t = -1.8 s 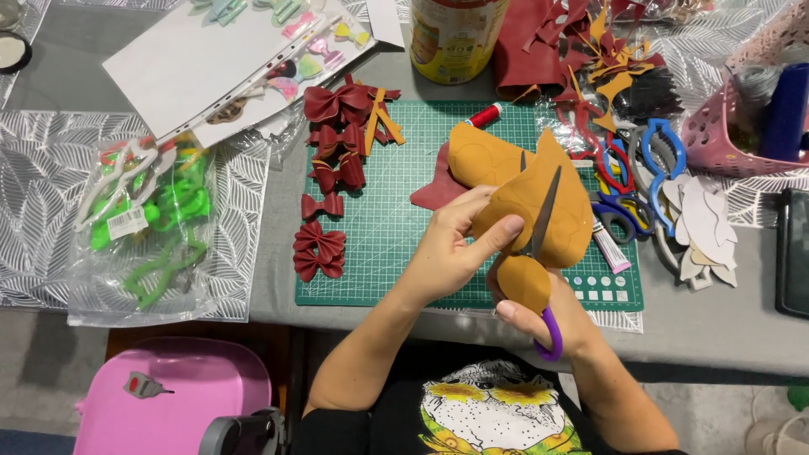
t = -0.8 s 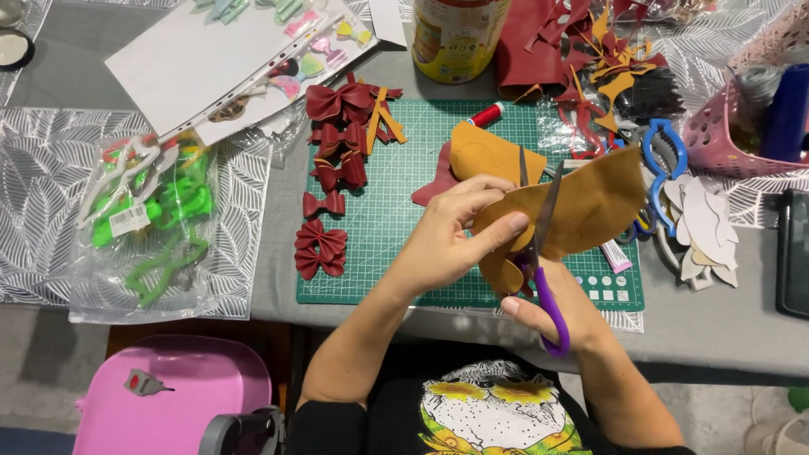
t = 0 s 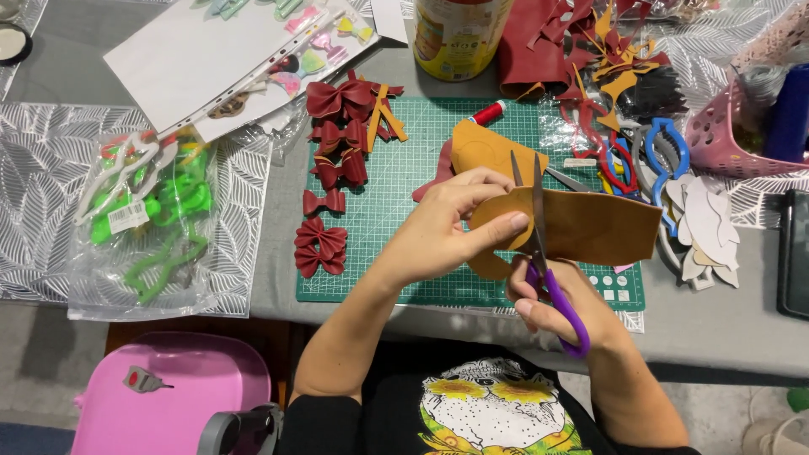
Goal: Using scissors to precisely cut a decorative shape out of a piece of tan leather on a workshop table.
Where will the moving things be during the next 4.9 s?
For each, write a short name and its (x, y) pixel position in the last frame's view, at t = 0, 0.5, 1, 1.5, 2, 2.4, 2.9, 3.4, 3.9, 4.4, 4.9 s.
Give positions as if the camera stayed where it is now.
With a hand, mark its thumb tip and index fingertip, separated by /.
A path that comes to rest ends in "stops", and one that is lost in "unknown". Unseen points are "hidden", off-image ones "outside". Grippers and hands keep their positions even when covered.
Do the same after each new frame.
purple-handled scissors: (540, 257) (537, 252) (542, 252) (543, 251) (542, 248) (544, 250) (544, 249) (535, 250) (531, 245) stops
tan leather sheet with traced outlines: (592, 229) (586, 238) (578, 245) (571, 241) (575, 229) (566, 224) (562, 224) (497, 221) (513, 223) (530, 225) (548, 227)
two-lobed tan leather cutout: (493, 243) (495, 246) (491, 248) (491, 246) (484, 254) (481, 254) (491, 252) (520, 264) (517, 269) (517, 267) (465, 250)
left hand: (520, 215)/(518, 217) (524, 213)/(519, 218) (524, 220)/(521, 225) (524, 211)/(524, 222) (523, 218)/(523, 230) (520, 220)/(518, 235) (521, 206)/(522, 221) (527, 208)/(527, 228) (528, 207)/(528, 228) (527, 209)/(529, 223) (505, 207)/(510, 212)
right hand: (512, 308)/(526, 309) (505, 303)/(511, 293) (515, 312)/(529, 308) (517, 309)/(529, 305) (524, 312)/(535, 305) (523, 309)/(543, 310) (523, 304)/(543, 309) (491, 301)/(500, 324) (487, 290)/(483, 290) (490, 286)/(489, 298) (518, 314)/(524, 293)

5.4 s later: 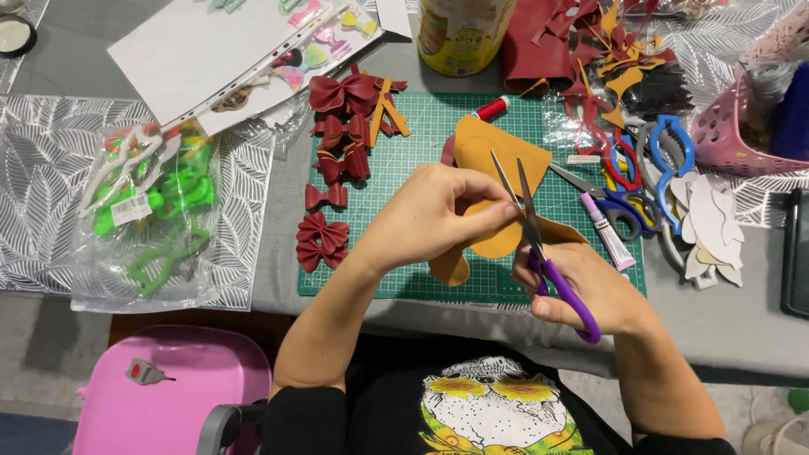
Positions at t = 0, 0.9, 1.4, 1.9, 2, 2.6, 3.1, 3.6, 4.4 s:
purple-handled scissors: (536, 245) (618, 226) (601, 231) (596, 179) (601, 177) (626, 200) (528, 257) (534, 247) (535, 249)
tan leather sheet with traced outlines: (555, 231) (510, 220) (519, 219) (508, 229) (511, 228) (518, 156) (505, 146) (509, 154) (512, 153)
two-lobed tan leather cutout: (468, 248) (439, 199) (423, 183) stops
left hand: (510, 208)/(518, 215) (451, 157)/(448, 170) (504, 215)/(486, 203) (514, 210)/(521, 160) (518, 178)/(506, 122) (546, 197)/(525, 189) (530, 181)/(510, 210) (533, 206)/(517, 201) (533, 203)/(518, 191)
right hand: (526, 313)/(533, 293) (563, 259)/(583, 265) (552, 259)/(574, 261) (546, 227)/(577, 228) (547, 220)/(579, 220) (554, 212)/(577, 230) (499, 313)/(498, 286) (500, 298)/(499, 276) (502, 303)/(504, 286)

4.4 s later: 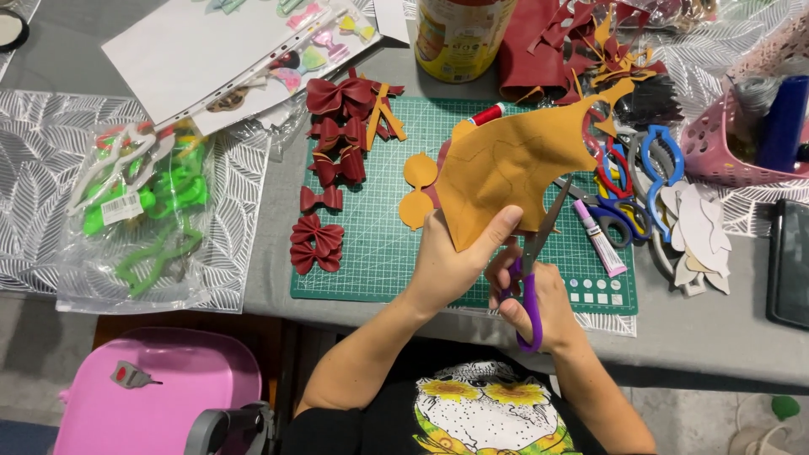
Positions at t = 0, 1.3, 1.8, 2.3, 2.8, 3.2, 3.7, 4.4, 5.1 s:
tan leather sheet with traced outlines: (508, 164) (510, 172) (518, 178) (514, 182) (524, 193) (525, 195) (522, 196) (535, 200) (528, 203)
left hand: (528, 213)/(513, 201) (533, 214)/(511, 220) (531, 226)/(509, 235) (524, 229)/(504, 239) (517, 233)/(507, 240) (517, 235)/(504, 242) (521, 237)/(502, 247) (519, 218)/(498, 232) (518, 219)/(502, 232)
right hand: (496, 311)/(498, 294) (502, 311)/(509, 299) (513, 320)/(508, 295) (515, 319)/(524, 309) (520, 328)/(513, 301) (517, 328)/(523, 312) (512, 321)/(524, 310) (492, 300)/(505, 293) (494, 294)/(508, 291)

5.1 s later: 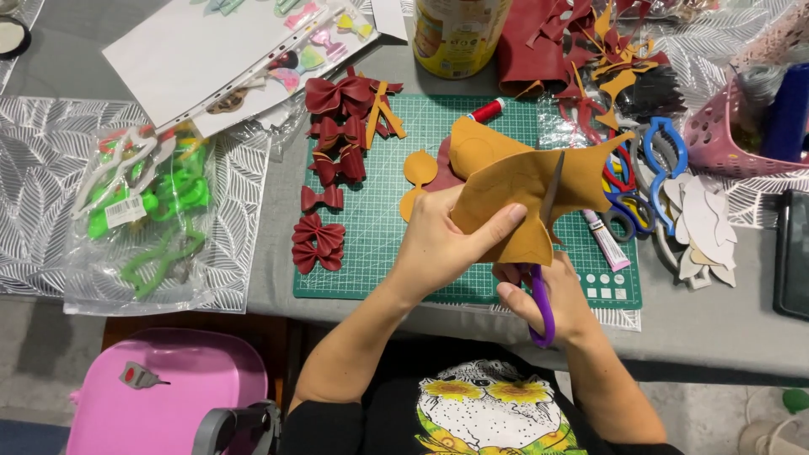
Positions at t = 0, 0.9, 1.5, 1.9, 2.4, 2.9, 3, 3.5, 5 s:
tan leather sheet with traced outlines: (527, 196) (529, 211) (528, 211) (527, 209) (528, 217) (524, 221) (525, 226) (520, 229) (508, 233)
left hand: (517, 213)/(502, 226) (534, 188)/(523, 203) (532, 188)/(522, 204) (531, 189)/(519, 202) (532, 195)/(525, 210) (531, 198)/(521, 214) (538, 199)/(526, 217) (535, 204)/(526, 220) (496, 173)/(520, 181)
right hand: (495, 288)/(509, 286) (491, 293)/(493, 286) (492, 294)/(493, 290) (518, 324)/(517, 324) (497, 290)/(498, 297) (503, 299)/(504, 305) (505, 296)/(507, 302) (518, 303)/(519, 304) (523, 293)/(531, 297)

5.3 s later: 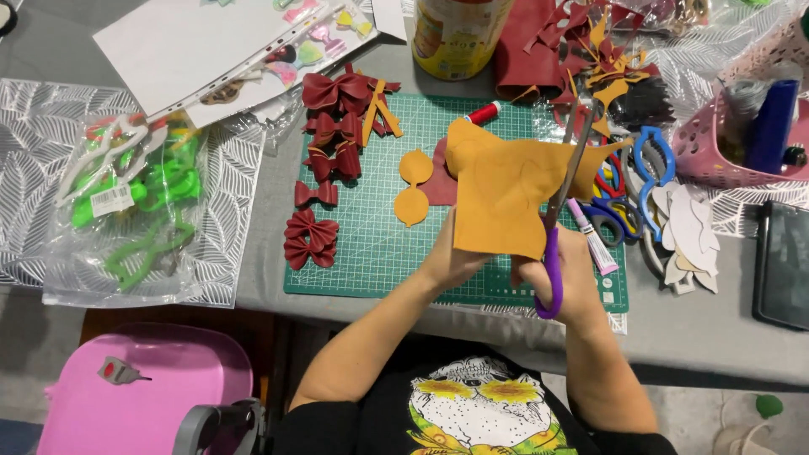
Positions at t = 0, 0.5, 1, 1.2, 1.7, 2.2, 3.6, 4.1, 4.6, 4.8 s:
purple-handled scissors: (554, 215) (538, 218) (546, 232) (547, 235) (549, 240) (550, 244) (552, 245) (549, 241) (534, 234) (534, 234)
tan leather sheet with traced outlines: (512, 192) (503, 170) (499, 154) (500, 152) (504, 154) (508, 158) (513, 171) (519, 165) (506, 174) (503, 175)
left hand: (514, 232)/(519, 210) (539, 188)/(528, 194) (527, 187)/(512, 175) (526, 188)/(498, 214) (522, 195)/(501, 216) (528, 196)/(511, 206) (530, 212)/(522, 202) (538, 195)/(516, 206) (535, 194)/(521, 182) (529, 197)/(518, 186)
right hand: (511, 261)/(518, 274) (494, 260)/(510, 261) (512, 284)/(521, 272) (517, 284)/(527, 271) (521, 291)/(530, 276) (521, 292)/(535, 284) (519, 291)/(538, 291) (515, 289)/(532, 287) (488, 281)/(497, 278) (488, 280)/(499, 274)

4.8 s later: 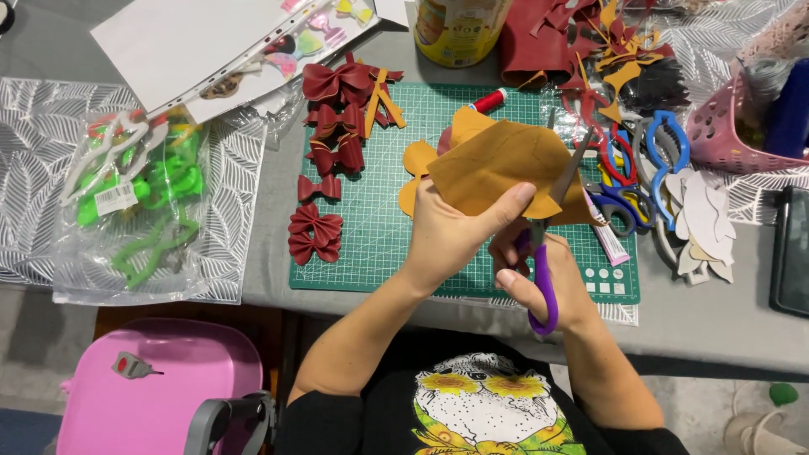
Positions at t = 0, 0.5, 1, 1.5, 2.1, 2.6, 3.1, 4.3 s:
tan leather sheet with traced outlines: (508, 168) (506, 169) (507, 172) (505, 172) (506, 172) (505, 169) (515, 149) (535, 154)
left hand: (536, 191)/(524, 179) (535, 189)/(524, 167) (538, 191)/(529, 182) (543, 193)/(530, 170) (534, 244)/(518, 217) (534, 196)/(526, 180) (529, 178)/(528, 202) (521, 194)/(512, 214)
right hand: (493, 276)/(505, 268) (496, 270)/(508, 276) (499, 268)/(512, 268) (501, 267)/(515, 274) (507, 257)/(518, 258) (497, 250)/(513, 260) (490, 256)/(503, 259) (508, 286)/(515, 278)

